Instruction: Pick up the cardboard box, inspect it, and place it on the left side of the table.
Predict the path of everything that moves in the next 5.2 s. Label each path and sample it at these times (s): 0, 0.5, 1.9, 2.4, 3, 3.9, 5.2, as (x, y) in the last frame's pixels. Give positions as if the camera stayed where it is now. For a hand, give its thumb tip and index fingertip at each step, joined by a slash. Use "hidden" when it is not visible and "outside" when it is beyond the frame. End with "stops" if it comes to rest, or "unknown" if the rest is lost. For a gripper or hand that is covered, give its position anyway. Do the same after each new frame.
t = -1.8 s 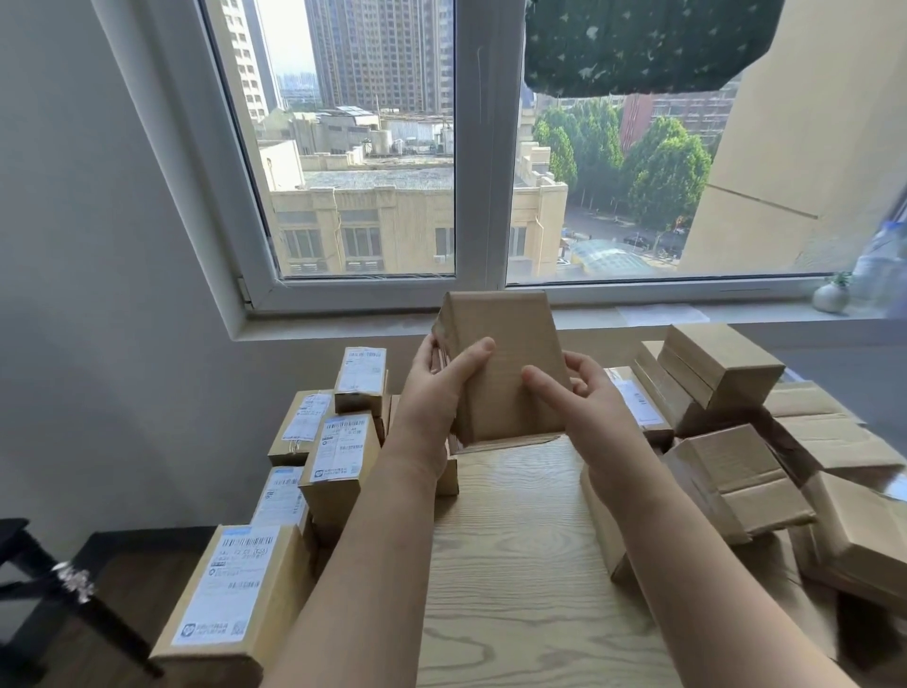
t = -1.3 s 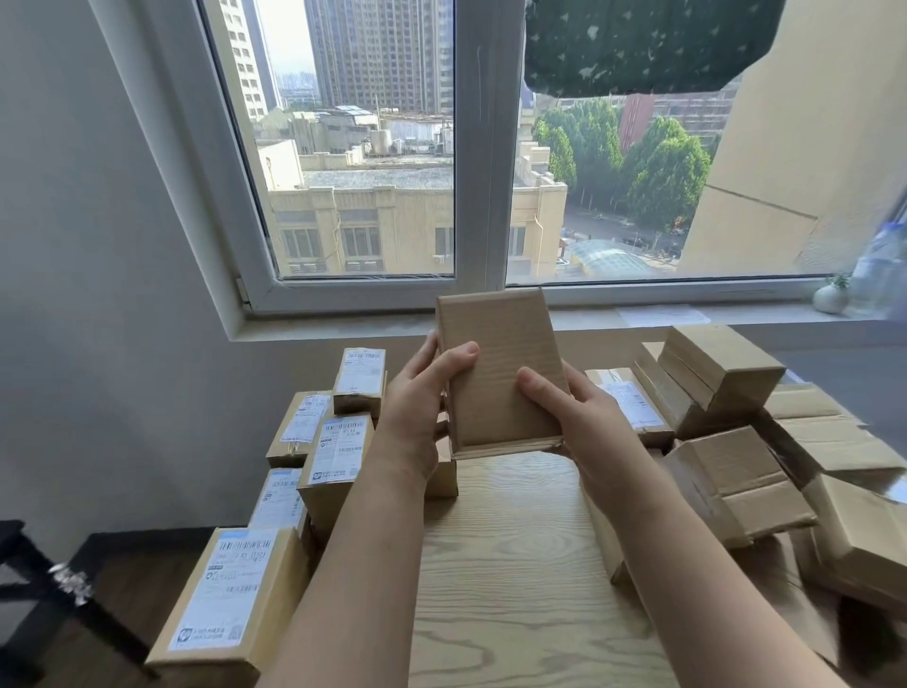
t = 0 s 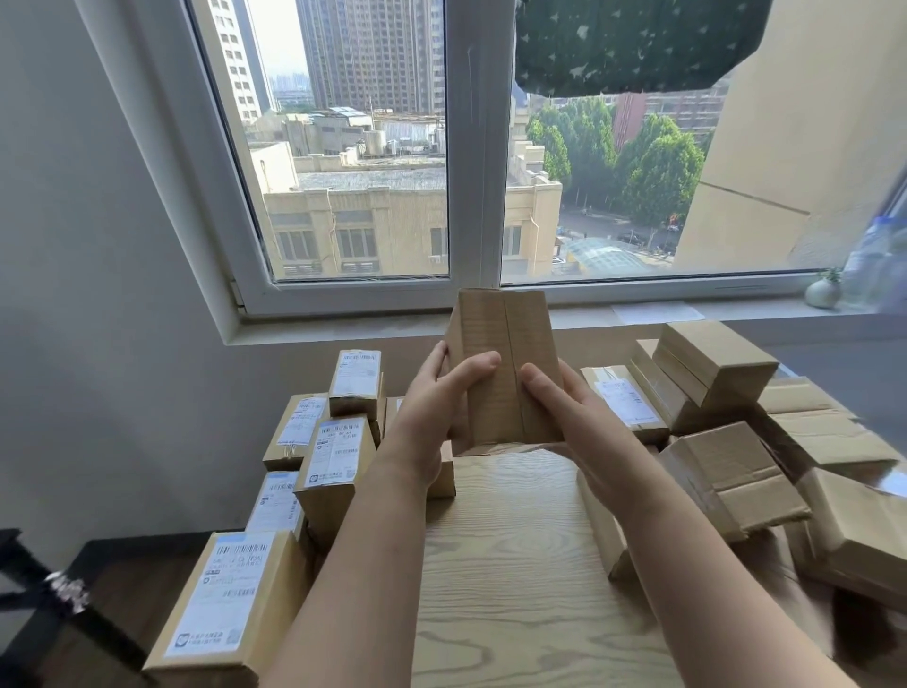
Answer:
small cardboard box with blue-marked label: (503, 369) (511, 366) (523, 368) (521, 366) (531, 373) (563, 344) (522, 354)
left hand: (495, 359)/(486, 339) (499, 357)/(495, 336) (507, 353)/(477, 334) (505, 356)/(480, 332) (524, 413)/(492, 324) (532, 410)/(505, 283) (521, 340)/(474, 302)
right hand: (523, 369)/(512, 351) (525, 374)/(512, 351) (535, 357)/(528, 351) (540, 357)/(531, 347) (587, 326)/(544, 333) (591, 318)/(572, 316) (577, 324)/(551, 323)

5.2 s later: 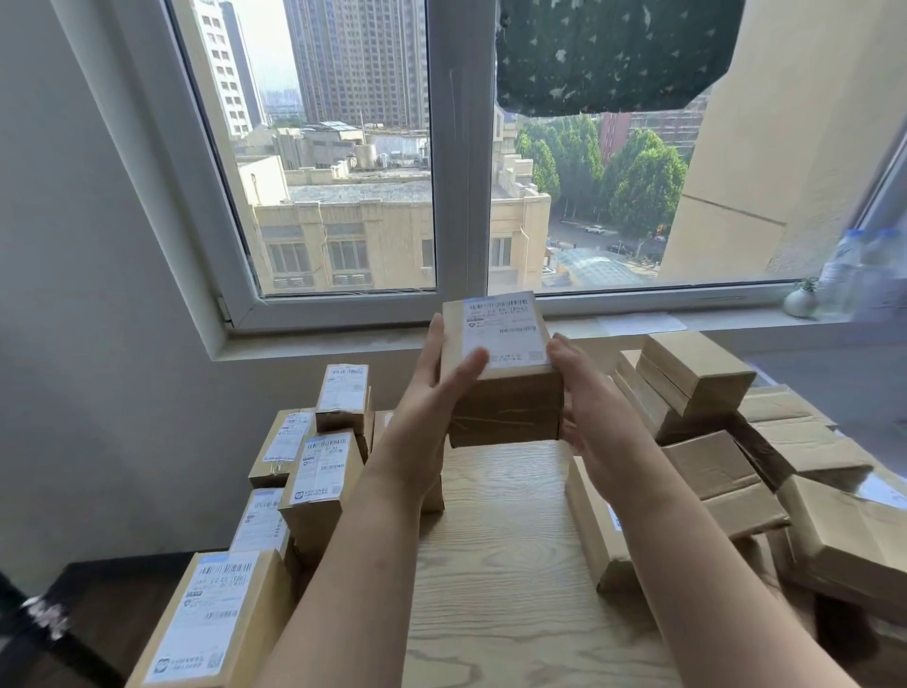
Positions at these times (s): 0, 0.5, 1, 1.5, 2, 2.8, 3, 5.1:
small cardboard box with blue-marked label: (500, 369) (509, 374) (509, 382) (488, 402) (480, 429) (415, 425) (406, 418) (401, 416)
small cardboard box with red-marked label: (694, 373) (694, 373) (694, 373) (694, 373) (694, 373) (694, 373) (694, 373) (652, 390)
left hand: (497, 355)/(454, 317) (482, 359)/(456, 322) (483, 366)/(459, 328) (459, 367)/(446, 358) (458, 428)/(447, 409) (400, 446)/(392, 440) (397, 445)/(384, 440) (692, 370)/(703, 376)
right hand: (553, 339)/(529, 338) (521, 389)/(518, 364) (522, 394)/(516, 374) (499, 423)/(514, 371) (506, 425)/(504, 427) (435, 424)/(439, 425) (425, 416)/(431, 419) (730, 363)/(725, 374)

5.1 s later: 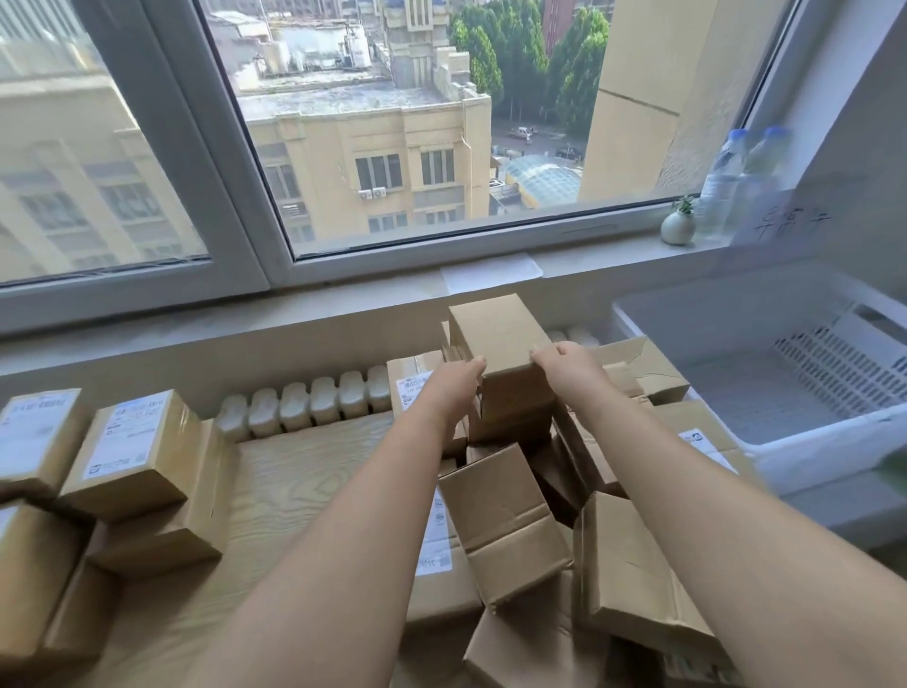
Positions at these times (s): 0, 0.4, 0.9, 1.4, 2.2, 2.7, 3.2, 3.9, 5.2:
small cardboard box with red-marked label: (503, 355) (448, 328) (322, 383) (287, 420) (265, 410) (287, 414) (291, 413) (291, 398) (296, 406)
left hand: (482, 364)/(488, 375) (428, 324)/(412, 354) (139, 431)/(164, 416) (32, 530)/(123, 480) outside/(47, 509) outside/(53, 454) outside/(45, 461) outside/(12, 494) outside/(25, 466)
right hand: (533, 347)/(536, 357) (482, 319)/(473, 323) (228, 474)/(274, 402) (30, 582)/(62, 528) (42, 561)/(48, 554) outside/(110, 483) outside/(31, 526) (113, 519)/(119, 508) outside/(9, 526)

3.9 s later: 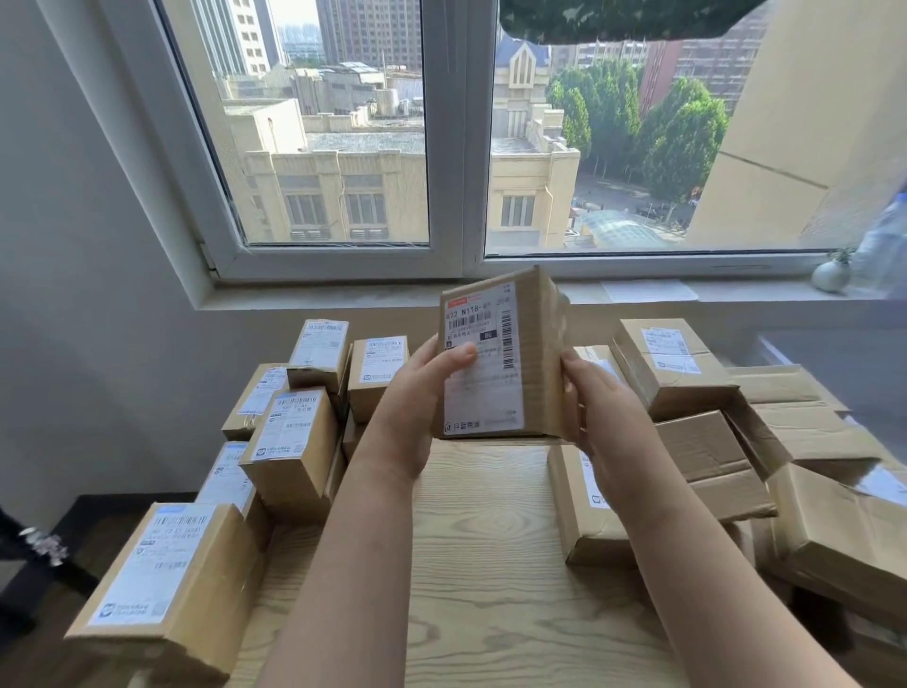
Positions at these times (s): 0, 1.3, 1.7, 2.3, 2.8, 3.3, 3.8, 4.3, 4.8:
small cardboard box with red-marked label: (505, 355) (517, 357) (510, 335) (516, 346) (517, 350) (518, 371) (554, 355) (554, 353) (509, 344)
left hand: (477, 354)/(481, 336) (512, 340)/(505, 317) (486, 313)/(499, 322) (501, 323)/(469, 295) (497, 336)/(474, 294) (500, 353)/(487, 313) (522, 429)/(515, 298) (521, 426)/(519, 293) (494, 325)/(478, 283)
right hand: (561, 354)/(540, 357) (539, 347)/(514, 343) (562, 344)/(539, 350) (540, 336)/(528, 334) (540, 346)/(530, 331) (533, 375)/(544, 323) (567, 325)/(549, 332) (559, 323)/(548, 323) (536, 373)/(537, 311)

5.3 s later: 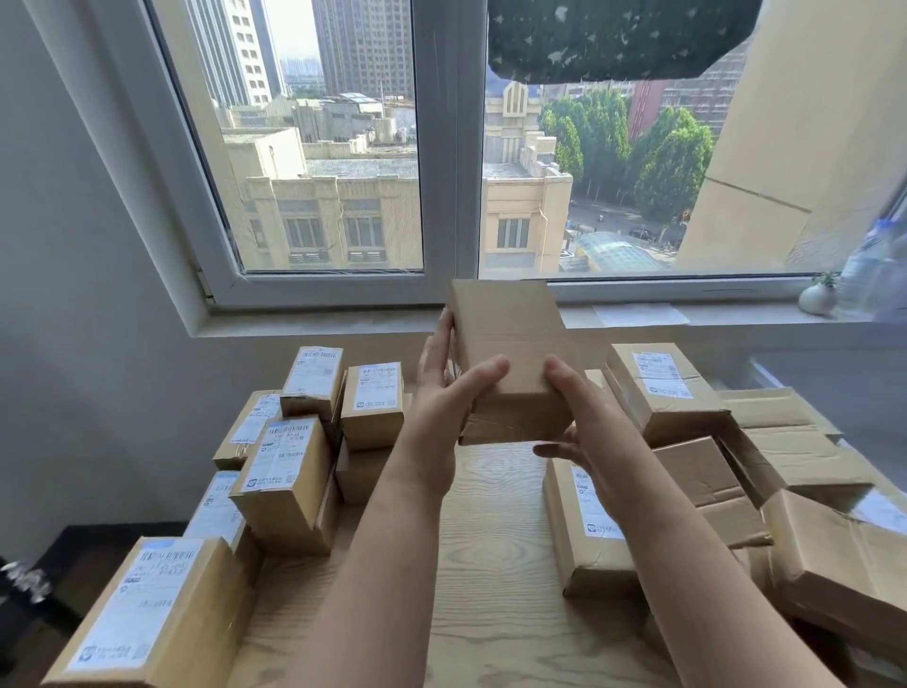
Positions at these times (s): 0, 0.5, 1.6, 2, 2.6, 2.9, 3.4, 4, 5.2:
small cardboard box with red-marked label: (512, 362) (519, 377) (526, 379) (513, 375) (514, 389) (521, 387) (507, 416) (409, 513) (281, 611)
left hand: (516, 365)/(463, 305) (488, 329)/(492, 345) (496, 340)/(482, 321) (484, 369)/(492, 371) (500, 384)/(506, 381) (503, 355)/(485, 363) (472, 410)/(446, 384) (387, 517)/(386, 512) (236, 684)/(239, 679)
right hand: (546, 360)/(529, 367) (519, 388)/(524, 363) (565, 383)/(541, 395) (573, 408)/(540, 374) (530, 397)/(512, 382) (550, 392)/(529, 388) (531, 408)/(525, 410) (435, 497)/(426, 513) (319, 606)/(317, 596)

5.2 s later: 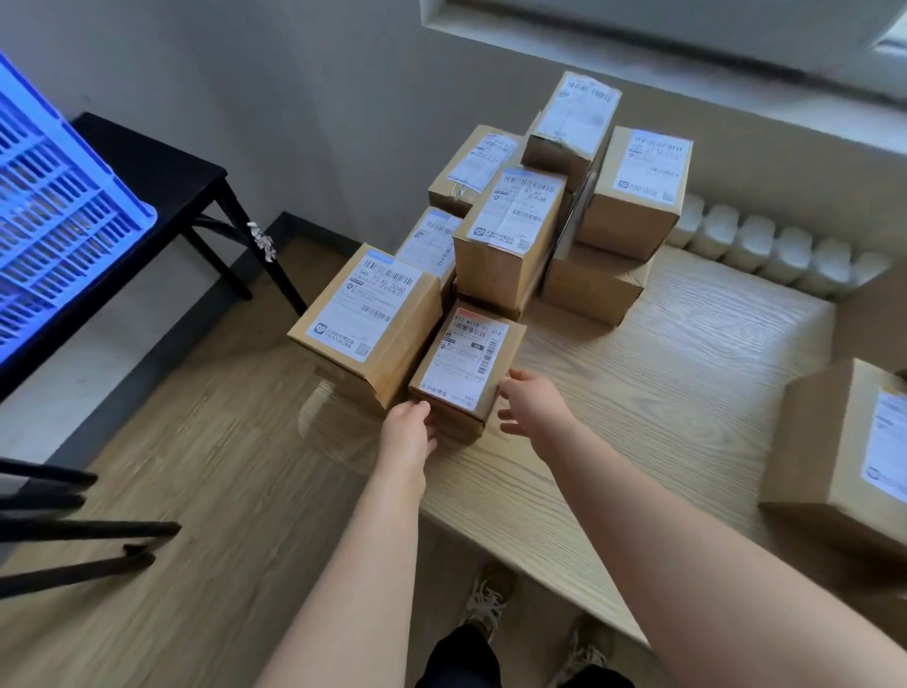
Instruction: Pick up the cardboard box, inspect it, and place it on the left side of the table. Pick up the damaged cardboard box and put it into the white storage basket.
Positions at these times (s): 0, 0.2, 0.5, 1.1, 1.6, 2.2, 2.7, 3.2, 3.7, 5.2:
left hand: (423, 409)/(422, 404) (425, 417)/(426, 404) (458, 407)/(466, 405) (830, 359)/(862, 360) outside outside outside outside outside outside
right hand: (506, 384)/(500, 372) (513, 388)/(514, 364) (558, 387)/(545, 369) outside outside outside outside outside outside outside

